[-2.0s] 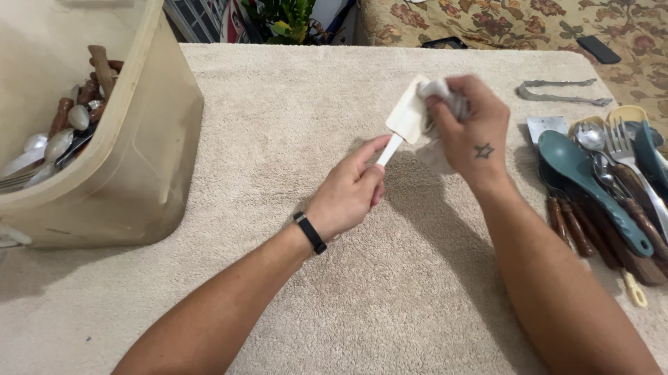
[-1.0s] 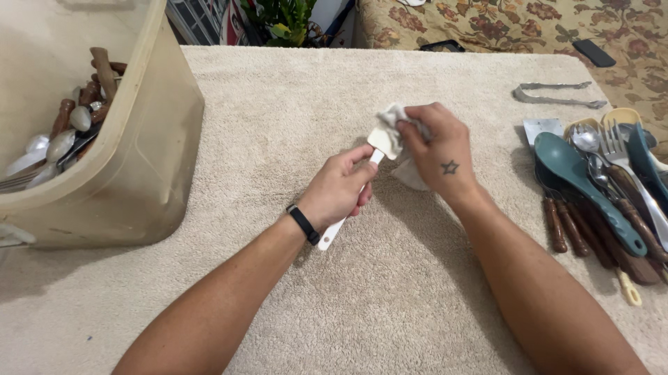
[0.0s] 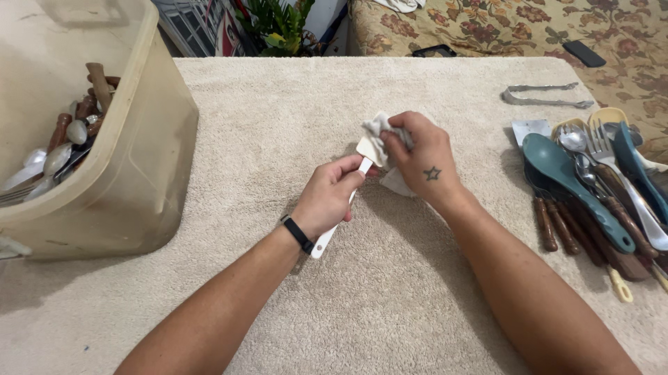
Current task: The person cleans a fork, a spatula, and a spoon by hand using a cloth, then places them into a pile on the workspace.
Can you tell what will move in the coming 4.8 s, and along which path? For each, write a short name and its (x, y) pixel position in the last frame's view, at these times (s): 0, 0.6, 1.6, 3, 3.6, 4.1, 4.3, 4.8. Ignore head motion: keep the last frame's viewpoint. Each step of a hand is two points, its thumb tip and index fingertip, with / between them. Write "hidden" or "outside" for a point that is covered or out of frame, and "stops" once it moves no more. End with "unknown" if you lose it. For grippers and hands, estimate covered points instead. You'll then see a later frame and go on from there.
white rubber spatula: (362, 170) (347, 166) (360, 167) (360, 162) (366, 168) (374, 175) (377, 177) (362, 171)
white cleaning cloth: (390, 146) (370, 160) (389, 150) (402, 148) (397, 139) (404, 142) (410, 132) (377, 154)
left hand: (362, 176)/(374, 164) (350, 160)/(358, 148) (357, 169)/(365, 154) (358, 166)/(366, 149) (364, 175)/(370, 154) (372, 179)/(383, 164) (374, 184)/(383, 163) (363, 176)/(374, 177)
right hand: (384, 135)/(387, 129) (362, 154)/(371, 147) (376, 141)/(380, 128) (391, 130)/(394, 125) (385, 135)/(387, 126) (390, 130)/(392, 120) (399, 126)/(403, 114) (369, 161)/(370, 140)

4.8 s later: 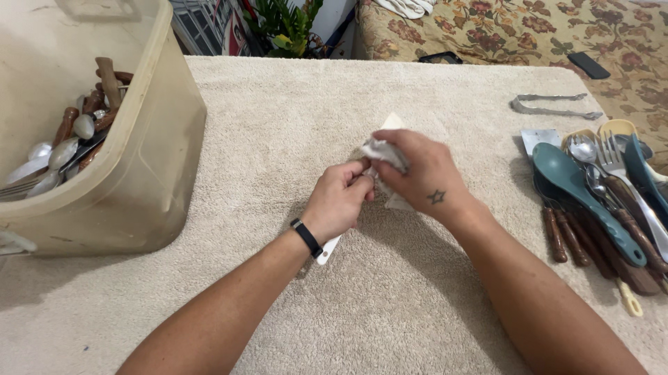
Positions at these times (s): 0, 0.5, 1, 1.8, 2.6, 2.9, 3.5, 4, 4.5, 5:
white rubber spatula: (368, 173) (383, 182) (369, 173) (378, 177) (384, 181) (374, 174) (376, 173) (366, 169) (379, 174) (371, 171)
white cleaning cloth: (384, 157) (418, 146) (385, 165) (406, 161) (420, 149) (406, 162) (418, 146) (399, 164) (427, 149) (408, 155)
left hand: (369, 178)/(380, 179) (379, 189)/(387, 172) (371, 178)/(379, 178) (373, 185)/(384, 170) (378, 189)/(390, 170) (370, 181)/(378, 161) (373, 181)/(384, 159) (365, 176)/(372, 154) (377, 182)/(386, 161) (370, 178)/(376, 156)
right hand: (377, 163)/(378, 143) (410, 128)/(417, 117) (377, 165)/(375, 151) (393, 144)/(392, 133) (416, 130)/(416, 118) (394, 148)/(393, 138) (413, 126)/(414, 115) (388, 156)/(389, 142) (419, 124)/(422, 115) (397, 143)/(399, 130)

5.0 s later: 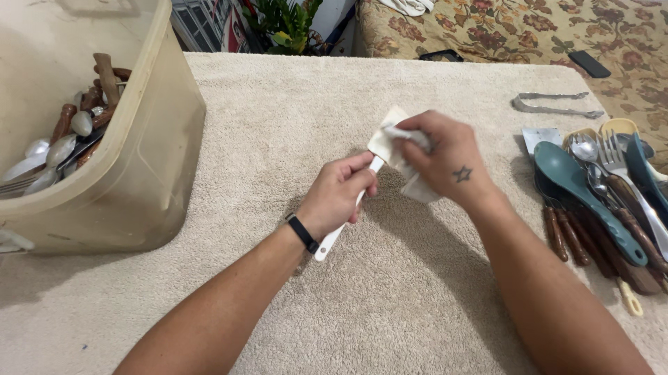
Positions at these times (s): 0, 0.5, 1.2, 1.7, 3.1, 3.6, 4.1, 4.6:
white rubber spatula: (373, 170) (378, 172) (372, 174) (386, 183) (387, 181) (376, 173) (384, 177) (373, 170)
white cleaning cloth: (410, 154) (422, 147) (393, 162) (424, 145) (423, 149) (393, 151) (423, 142) (385, 158)
left hand: (371, 177)/(378, 155) (375, 180)/(382, 158) (376, 181)/(383, 170) (382, 191)/(391, 170) (382, 188)/(393, 168) (379, 179)/(387, 167) (379, 186)/(386, 165) (376, 175)/(384, 166)
right hand: (399, 142)/(400, 129) (414, 129)/(416, 120) (383, 158)/(382, 145) (414, 131)/(417, 118) (420, 130)/(422, 120) (385, 151)/(385, 137) (418, 128)/(419, 117) (380, 161)/(377, 145)

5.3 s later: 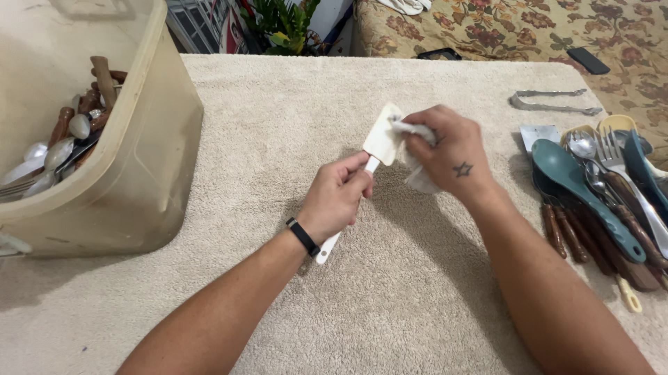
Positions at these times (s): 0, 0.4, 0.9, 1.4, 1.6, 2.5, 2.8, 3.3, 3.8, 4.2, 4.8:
white rubber spatula: (369, 169) (369, 168) (382, 180) (352, 168) (359, 169) (374, 174) (373, 174) (377, 177) (373, 174) (381, 180) (370, 167)
white cleaning cloth: (415, 148) (382, 160) (426, 141) (382, 165) (387, 158) (402, 143) (386, 155) (413, 145) (392, 143) (420, 141) (414, 143)
left hand: (368, 178)/(374, 156) (373, 176)/(382, 174) (378, 189)/(386, 169) (353, 160)/(358, 147) (354, 159)/(368, 162) (365, 174)/(377, 159) (366, 174)/(378, 161) (369, 179)/(376, 162) (367, 173)/(380, 161) (373, 181)/(384, 165) (367, 168)/(376, 155)
right hand: (407, 136)/(405, 125) (373, 164)/(370, 146) (421, 122)/(420, 109) (376, 165)/(372, 151) (377, 160)/(375, 144) (392, 140)/(395, 129) (379, 156)/(379, 140) (404, 131)/(408, 122) (386, 142)/(388, 132) (414, 122)/(417, 115) (403, 132)/(406, 124)

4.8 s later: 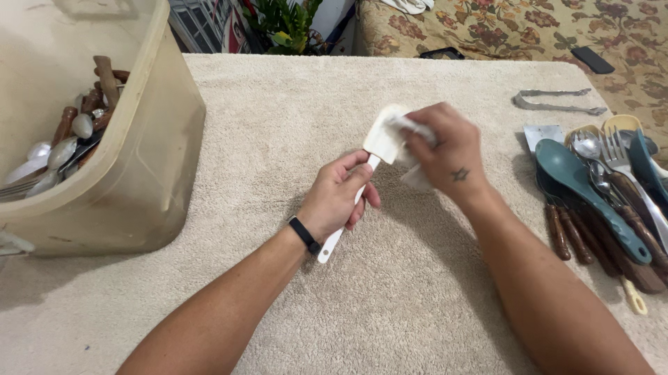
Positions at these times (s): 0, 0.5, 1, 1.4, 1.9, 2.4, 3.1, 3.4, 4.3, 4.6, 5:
white rubber spatula: (371, 168) (376, 173) (364, 167) (372, 174) (359, 165) (375, 177) (344, 155) (333, 151) (363, 163) (342, 154) (341, 150)
white cleaning cloth: (414, 144) (427, 129) (398, 152) (409, 147) (398, 156) (418, 146) (356, 202) (347, 226) (385, 169) (357, 210) (346, 220)
left hand: (367, 168)/(376, 156) (373, 177)/(380, 162) (361, 167)/(374, 158) (369, 176)/(379, 166) (356, 162)/(370, 154) (371, 178)/(385, 172) (305, 129)/(353, 141) (312, 131)/(334, 120) (358, 159)/(375, 141) (291, 123)/(345, 131) (262, 127)/(322, 121)
right hand: (403, 132)/(406, 124) (424, 116)/(427, 103) (387, 147)/(387, 135) (401, 133)/(403, 123) (389, 152)/(388, 139) (411, 125)/(413, 117) (337, 201)/(335, 190) (333, 228)/(329, 216) (374, 156)/(375, 149) (341, 205)/(341, 197) (332, 214)/(334, 207)

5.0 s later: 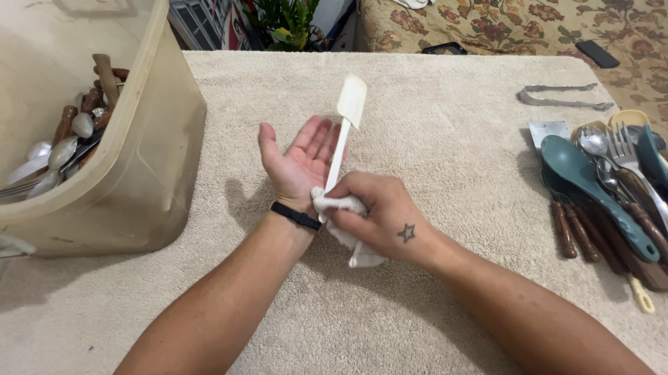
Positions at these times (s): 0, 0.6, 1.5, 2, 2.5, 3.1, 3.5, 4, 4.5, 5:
white rubber spatula: (339, 148) (348, 156) (359, 145) (391, 156) (376, 143) (384, 129) (384, 127) (376, 124) (384, 144) (384, 127)
white cleaning cloth: (345, 219) (355, 198) (434, 130) (437, 120) (410, 137) (370, 162) (377, 155) (337, 180) (414, 127) (363, 159)
left hand: (259, 126)/(319, 119) (296, 131)/(338, 129) (355, 151)/(363, 122) (369, 173)/(389, 144) (347, 145)/(370, 146) (316, 138)/(365, 149) (313, 134)/(367, 145) (292, 134)/(364, 138) (365, 165)/(378, 149) (343, 143)/(368, 151)
right hand: (331, 212)/(333, 206) (344, 191)/(343, 181) (439, 101)/(435, 96) (455, 96)/(430, 98) (403, 125)/(405, 120) (366, 159)/(368, 145) (366, 153)/(374, 144) (338, 187)/(338, 174) (400, 120)/(409, 111) (357, 165)/(359, 154)

